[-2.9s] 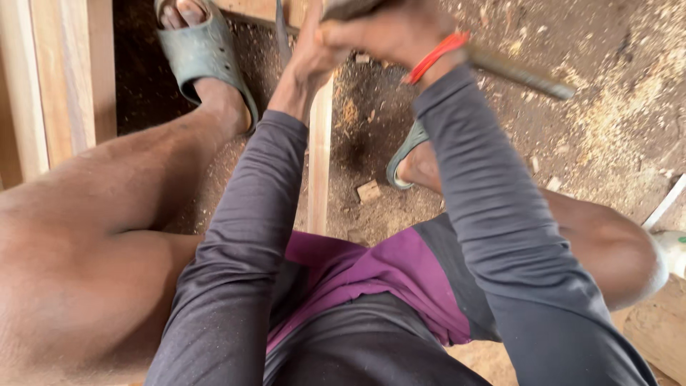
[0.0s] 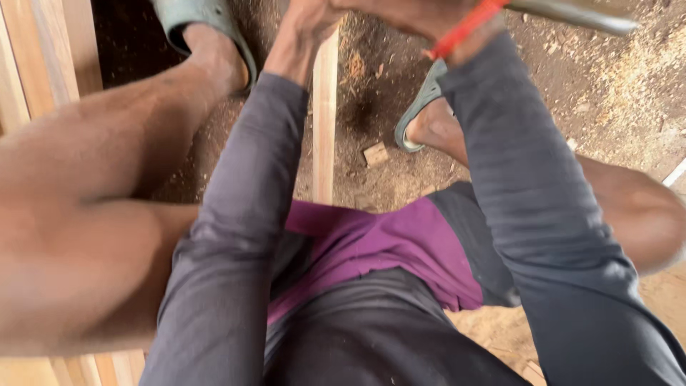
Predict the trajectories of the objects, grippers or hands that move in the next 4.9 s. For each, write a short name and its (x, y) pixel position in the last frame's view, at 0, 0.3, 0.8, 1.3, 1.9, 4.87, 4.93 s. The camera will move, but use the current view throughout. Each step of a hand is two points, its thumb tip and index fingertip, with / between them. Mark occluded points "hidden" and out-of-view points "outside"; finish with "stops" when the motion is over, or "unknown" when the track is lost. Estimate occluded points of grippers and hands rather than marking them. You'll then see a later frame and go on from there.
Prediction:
steel adze hammer with wooden handle: (525, 5) (512, 17) outside outside (528, 9) (501, 43) (510, 38)
left hand: (344, 1)/outside (343, 2)/outside outside outside outside unknown
right hand: (343, 5)/outside (339, 7)/outside outside (336, 13)/outside outside (407, 35)/outside (407, 20)/outside

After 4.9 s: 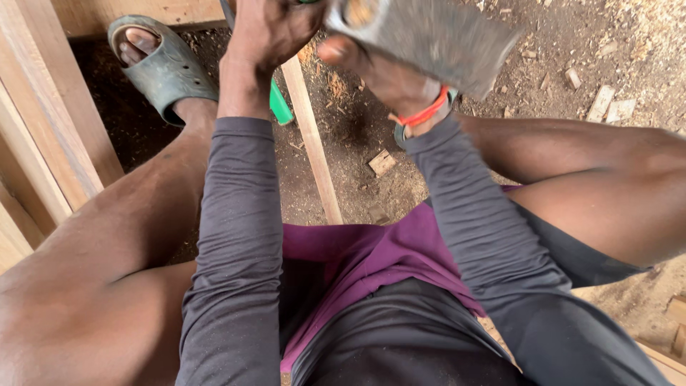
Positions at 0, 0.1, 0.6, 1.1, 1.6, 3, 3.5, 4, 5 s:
steel adze hammer with wooden handle: (423, 38) (429, 30) (343, 29) (344, 26) (340, 13) outside outside outside outside
right hand: (326, 64)/(330, 11) (317, 53)/(315, 19) (262, 51)/(270, 47) (260, 56)/(256, 49) (264, 47)/(259, 2) (345, 8)/outside outside (301, 42)/(336, 9) (303, 35)/(337, 27)

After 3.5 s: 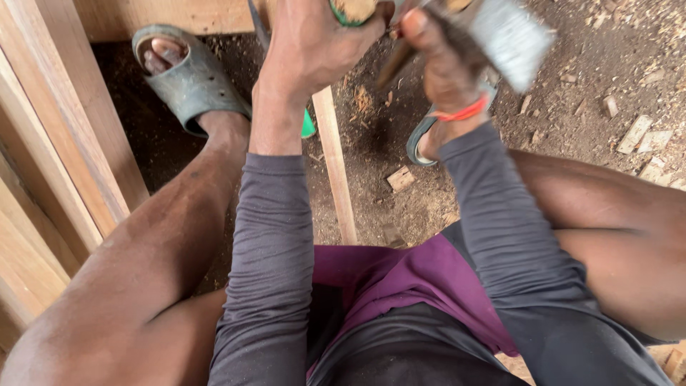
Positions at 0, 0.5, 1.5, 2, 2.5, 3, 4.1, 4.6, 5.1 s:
steel adze hammer with wooden handle: (482, 30) (488, 48) (500, 33) (366, 42) (404, 40) (401, 46) (398, 59) (389, 62) (418, 45)
right hand: (421, 28)/(407, 17) (347, 98)/(385, 57) (347, 85)/(382, 72) (302, 102)/(309, 19) (295, 106)/(313, 8) (315, 116)/(323, 37) (322, 116)/(313, 71) (315, 127)/(308, 33) (330, 124)/(329, 23)

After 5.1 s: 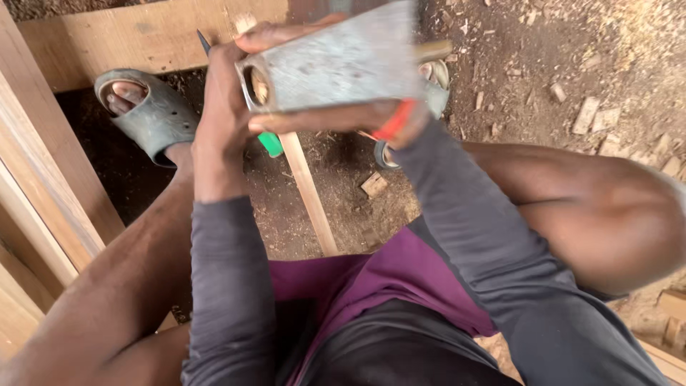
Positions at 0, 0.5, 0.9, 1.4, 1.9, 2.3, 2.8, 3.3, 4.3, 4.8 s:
steel adze hammer with wooden handle: (338, 66) (318, 108) (327, 98) (386, 60) (414, 37) (410, 46) (405, 63) (404, 86) (386, 71) (380, 47)
chisel with dark green handle: hidden hidden hidden (204, 70) (301, 83) (316, 113) (322, 117) stops
chisel with bright green handle: (268, 140) (268, 140) (268, 140) (268, 140) (268, 140) (268, 140) (257, 133) (271, 149) (181, 40) outside
left hand: (273, 101)/(253, 65) (279, 105)/(265, 81) (293, 101)/(276, 68) (269, 51)/(235, 50) (369, 130)/(375, 126) (346, 151)/(357, 139) (269, 154)/(278, 145) (273, 164)/(286, 149) (254, 58)/(242, 44) (271, 49)/(246, 57)
right hand: (275, 143)/(260, 61) (265, 141)/(250, 66) (279, 131)/(261, 67) (342, 79)/(348, 33) (389, 49)/(389, 15) (375, 61)/(378, 24) (363, 77)/(366, 36) (360, 96)/(360, 61) (337, 87)/(342, 46) (346, 66)/(346, 13)

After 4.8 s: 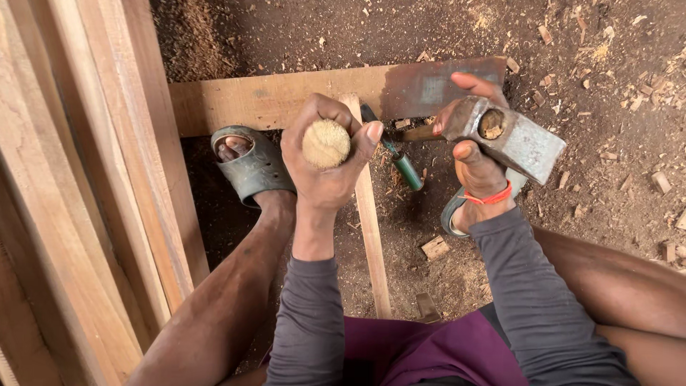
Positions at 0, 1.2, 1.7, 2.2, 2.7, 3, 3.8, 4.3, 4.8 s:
steel adze hammer with wooden handle: (495, 133) (447, 185) (431, 185) (411, 195) (507, 132) (506, 130) (392, 183) (540, 230) (413, 186)
chisel with bright green handle: (327, 144) hidden hidden hidden (341, 151) (331, 130) (340, 153) (346, 167) hidden
left hand: (376, 127)/(348, 129) (376, 150)/(373, 140) (364, 142)/(366, 139) (363, 138)/(368, 141) (395, 127)/(372, 133) (392, 120)/(368, 127) (371, 174)/(371, 150) (388, 138)/(365, 134) (373, 170)/(366, 159)
right hand: (454, 152)/(459, 82) (371, 202)/(376, 129) (351, 220)/(360, 153) (352, 237)/(357, 176) (405, 169)/(423, 97) (402, 172)/(415, 89) (365, 219)/(378, 151) (358, 274)/(374, 136) (443, 184)/(409, 142)

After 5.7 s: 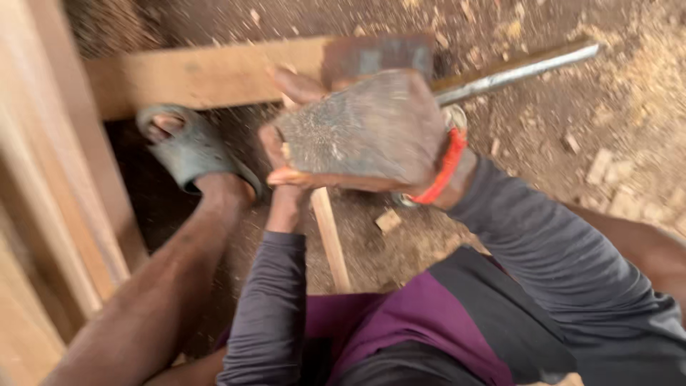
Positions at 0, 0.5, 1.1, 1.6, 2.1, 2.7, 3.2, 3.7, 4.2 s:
steel adze hammer with wooden handle: (364, 131) (367, 148) (464, 59) (452, 16) (444, 20) (367, 143) (357, 144) (421, 82) (431, 34)
left hand: (322, 125)/(316, 120) (316, 116)/(304, 109) (325, 92)/(288, 75) (313, 84)/(295, 89) (326, 96)/(308, 106) (331, 133)/(325, 136) (324, 164)/(313, 140) (326, 96)/(306, 104) (319, 82)/(297, 94)
right hand: (315, 176)/(307, 101) (310, 176)/(296, 97) (416, 119)/(391, 49) (457, 45)/outside (444, 53)/outside (307, 207)/(280, 86) (327, 164)/(323, 116) (361, 134)/(349, 40) (416, 71)/outside

